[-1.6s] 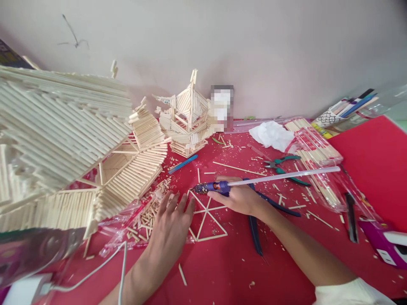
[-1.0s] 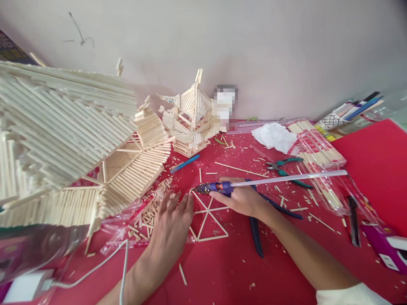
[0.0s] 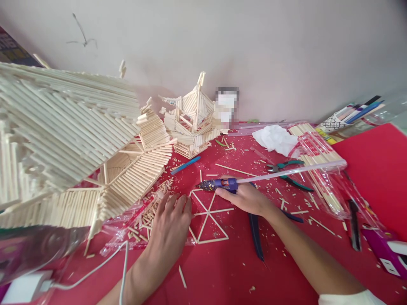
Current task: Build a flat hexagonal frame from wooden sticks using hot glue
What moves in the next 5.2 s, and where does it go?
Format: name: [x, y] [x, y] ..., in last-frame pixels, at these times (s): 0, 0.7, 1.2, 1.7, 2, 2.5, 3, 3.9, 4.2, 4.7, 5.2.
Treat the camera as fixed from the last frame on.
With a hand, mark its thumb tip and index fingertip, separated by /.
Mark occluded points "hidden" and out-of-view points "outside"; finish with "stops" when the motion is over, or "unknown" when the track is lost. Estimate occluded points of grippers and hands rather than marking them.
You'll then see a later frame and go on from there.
blue hot glue gun: [224, 185] [221, 184] [220, 185] [215, 181] [212, 180] [209, 182] [209, 182] [244, 184] [245, 185] [244, 187] [242, 187]
left hand: [181, 213]/[191, 202] [184, 211]/[190, 202] [182, 211]/[189, 200] [181, 212]/[189, 201] [186, 214]/[197, 201] [197, 222]/[209, 208] [195, 223]/[207, 205] [207, 208]/[210, 193] [210, 214]/[210, 192] stops
right hand: [215, 188]/[213, 190] [213, 188]/[214, 190] [212, 189]/[214, 190] [206, 187]/[204, 189] [201, 186]/[202, 193] [198, 188]/[200, 192] [199, 188]/[199, 190] [239, 186]/[229, 190] [239, 188]/[229, 190] stops

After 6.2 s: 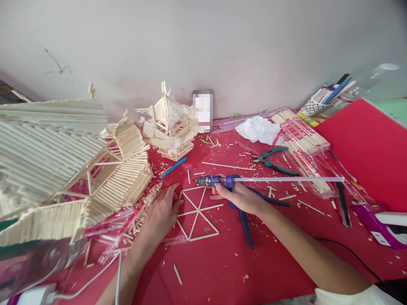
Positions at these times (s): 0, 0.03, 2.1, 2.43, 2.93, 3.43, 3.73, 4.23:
blue hot glue gun: [222, 181] [222, 181] [209, 181] [210, 181] [210, 181] [213, 180] [214, 181] [221, 179]
left hand: [177, 199]/[179, 185] [177, 199]/[179, 185] [177, 199]/[183, 192] [169, 193]/[171, 195] [190, 209]/[184, 216] [187, 222]/[182, 226] [171, 195]/[169, 197] [163, 190]/[164, 193]
right hand: [215, 185]/[212, 188] [215, 185]/[212, 188] [203, 185]/[199, 193] [202, 185]/[199, 192] [203, 186]/[197, 192] [206, 184]/[201, 191] [207, 184]/[204, 192] [215, 181]/[211, 191]

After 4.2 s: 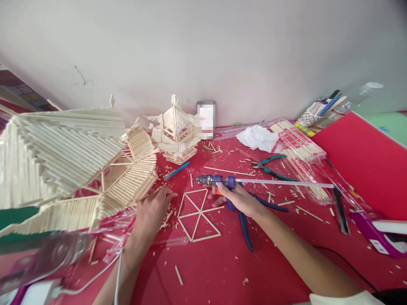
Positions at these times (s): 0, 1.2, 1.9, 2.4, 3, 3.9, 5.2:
blue hot glue gun: [223, 181] [233, 189] [233, 188] [234, 188] [245, 178] [238, 159] [240, 160]
left hand: [167, 192]/[168, 195] [206, 211]/[207, 196] [204, 210]/[207, 196] [204, 210]/[207, 197] [202, 210]/[206, 197] [168, 198]/[177, 190] [187, 211]/[193, 211]
right hand: [217, 183]/[213, 193] [226, 190]/[230, 198] [226, 190]/[236, 203] [227, 189]/[241, 203] [243, 180]/[234, 189] [241, 168]/[247, 167] [215, 203]/[212, 207]

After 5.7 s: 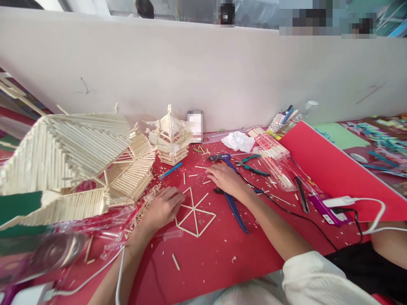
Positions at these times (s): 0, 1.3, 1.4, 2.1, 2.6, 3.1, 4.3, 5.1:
long-handled blue cutters: [230, 197] [230, 197] [240, 194] [247, 188] stops
thin wooden stick: [207, 168] [229, 180] [235, 180] [202, 181] [201, 186] [200, 187] [212, 175] [202, 183]
left hand: [180, 200]/[185, 199] [174, 192]/[178, 191] [174, 192]/[178, 191] [172, 191]/[177, 189] [186, 202]/[191, 195] [191, 206]/[193, 198] stops
right hand: [208, 177]/[207, 178] [231, 192]/[233, 185] [237, 190]/[238, 184] [209, 186]/[206, 187] [208, 189]/[202, 190] [211, 188]/[203, 191] [226, 184]/[214, 182] [213, 185]/[204, 185]

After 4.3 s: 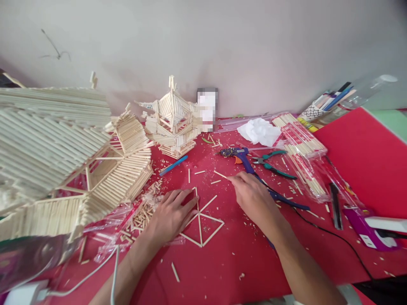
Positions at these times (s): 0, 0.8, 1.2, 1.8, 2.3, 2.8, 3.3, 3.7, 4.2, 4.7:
thin wooden stick: [223, 176] [210, 185] [206, 189] stops
left hand: [195, 211]/[199, 200] [194, 210]/[198, 200] [194, 210]/[198, 200] [194, 210]/[198, 200] [194, 210]/[197, 200] [194, 210]/[198, 200] [194, 210]/[197, 201] [183, 201]/[191, 195] [189, 215]/[197, 203] [179, 211]/[197, 203]
right hand: [239, 187]/[224, 182] [223, 188]/[212, 186] [218, 190]/[209, 190] [218, 189]/[209, 190] [218, 190]/[208, 190] [214, 199]/[205, 193] [215, 195]/[206, 192] stops

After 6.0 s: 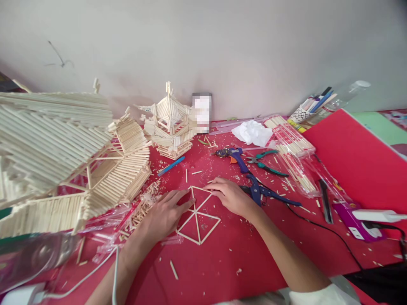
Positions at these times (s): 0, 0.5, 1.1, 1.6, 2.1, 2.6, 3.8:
left hand: [176, 209]/[194, 202] [179, 209]/[186, 185] [173, 215]/[181, 189] [174, 215]/[184, 194] stops

